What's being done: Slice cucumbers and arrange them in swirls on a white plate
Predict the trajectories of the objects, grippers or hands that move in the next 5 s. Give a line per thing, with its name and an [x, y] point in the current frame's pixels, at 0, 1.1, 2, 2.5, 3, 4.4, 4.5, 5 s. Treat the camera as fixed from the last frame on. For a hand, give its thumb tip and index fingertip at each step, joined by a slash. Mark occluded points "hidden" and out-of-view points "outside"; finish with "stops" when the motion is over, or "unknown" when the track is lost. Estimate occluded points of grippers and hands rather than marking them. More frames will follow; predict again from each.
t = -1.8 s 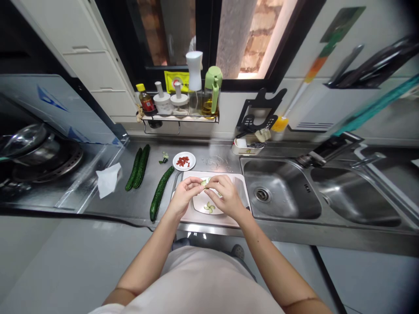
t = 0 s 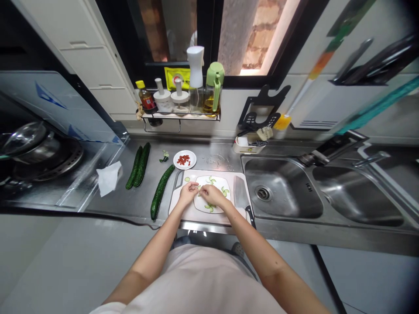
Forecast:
left hand: [199, 190]/[199, 185] [197, 189]/[199, 186] [197, 189]/[199, 186] [197, 188]/[199, 186] [196, 188]/[198, 185] [196, 187]/[199, 185] [196, 188]/[198, 185] [186, 182]/[187, 179]
right hand: [201, 193]/[201, 194] [202, 189]/[201, 190] [201, 193]/[200, 192] [201, 192]/[200, 191] [202, 193]/[201, 191] [201, 195]/[200, 191] [201, 195]/[200, 191] [211, 191]/[209, 188]

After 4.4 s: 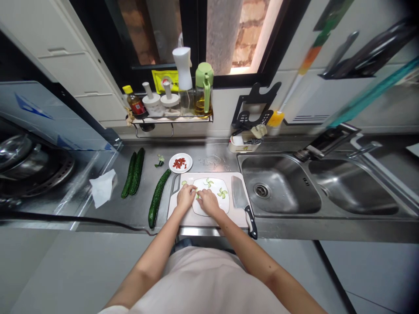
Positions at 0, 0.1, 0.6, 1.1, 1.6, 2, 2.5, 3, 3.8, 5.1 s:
thin cucumber slice: [184, 182] [184, 182] [184, 182] [184, 182] [185, 183] [188, 185] [207, 199] [204, 205] [203, 206] [202, 210]
left hand: [194, 191]/[196, 188] [193, 191]/[196, 188] [183, 186]/[184, 183] [183, 185]/[181, 181] [183, 185]/[183, 182] [189, 185]/[186, 184] [208, 203]/[206, 200] [207, 210]/[205, 202] [200, 207]/[202, 203] [203, 208]/[200, 201]
right hand: [198, 198]/[197, 194] [198, 198]/[197, 194] [208, 193]/[206, 191] [229, 201]/[226, 201] [226, 203]/[223, 203] [225, 202]/[222, 203] [209, 202]/[207, 198] [207, 206]/[206, 210] [204, 207]/[199, 208] [204, 208]/[205, 213]

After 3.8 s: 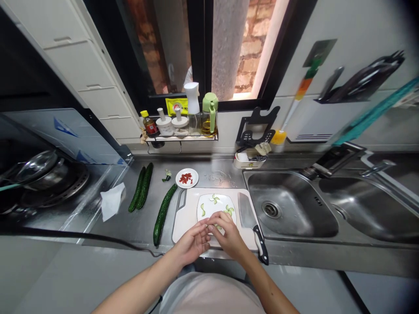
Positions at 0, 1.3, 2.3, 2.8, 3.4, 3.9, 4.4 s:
thin cucumber slice: [209, 223] [207, 227] [203, 213] [202, 208] stops
left hand: [206, 224]/[208, 220] [208, 225]/[206, 218] [203, 214]/[200, 211] [201, 210]/[200, 207] stops
right hand: [210, 224]/[205, 225] [210, 226]/[211, 230] [206, 214]/[205, 214] [206, 208]/[204, 208] stops

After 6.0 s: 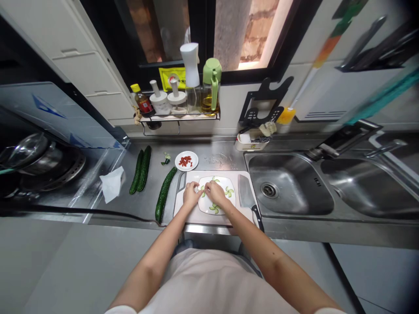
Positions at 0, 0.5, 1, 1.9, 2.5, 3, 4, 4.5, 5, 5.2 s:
left hand: [201, 191]/[198, 186] [201, 191]/[199, 185] [201, 191]/[199, 186] [201, 190]/[199, 186] [202, 191]/[199, 187] [202, 191]/[199, 187] [204, 193]/[203, 191] [200, 193]/[200, 192] [192, 193]/[193, 191] [192, 194]/[192, 192]
right hand: [206, 188]/[206, 190] [208, 188]/[207, 189] [207, 188]/[206, 190] [208, 190]/[206, 189] [207, 191]/[206, 193] [210, 190]/[209, 188] [233, 202]/[229, 201] [230, 205]/[227, 205] [222, 197]/[218, 197] [215, 183]/[213, 183]

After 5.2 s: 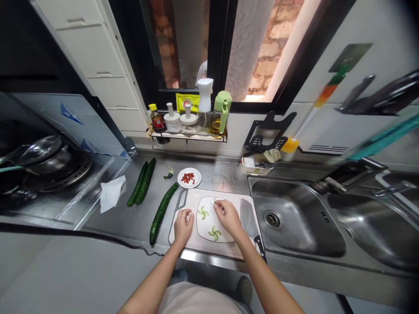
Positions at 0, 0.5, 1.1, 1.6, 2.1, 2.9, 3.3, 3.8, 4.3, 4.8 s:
small red chili piece: hidden hidden hidden [194, 179] [202, 186] [219, 201] stops
left hand: [191, 214]/[191, 212] [191, 214]/[192, 211] [192, 213]/[192, 211] [191, 213]/[192, 212] [187, 207]/[188, 208] [206, 200]/[207, 201] [211, 200]/[210, 200] stops
right hand: [216, 205]/[214, 204] [199, 180]/[198, 181] [195, 178]/[194, 178] [195, 177]/[194, 180] unknown

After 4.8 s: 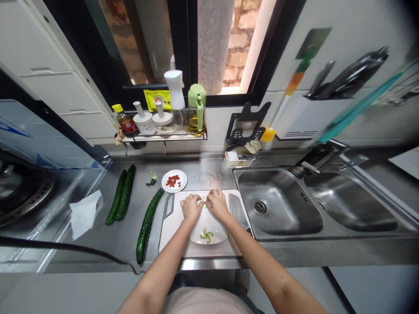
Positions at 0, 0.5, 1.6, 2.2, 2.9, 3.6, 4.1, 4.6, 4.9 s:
left hand: [202, 200]/[201, 200] [201, 200]/[201, 200] [164, 181]/[163, 180] [169, 184]/[169, 185] [174, 185]/[176, 184] [173, 187]/[175, 185] [174, 184]/[175, 186] [171, 184]/[172, 187] [168, 187]/[169, 189]
right hand: [207, 201]/[207, 201] [207, 200]/[207, 201] [218, 211]/[216, 213] [212, 222]/[211, 224] stops

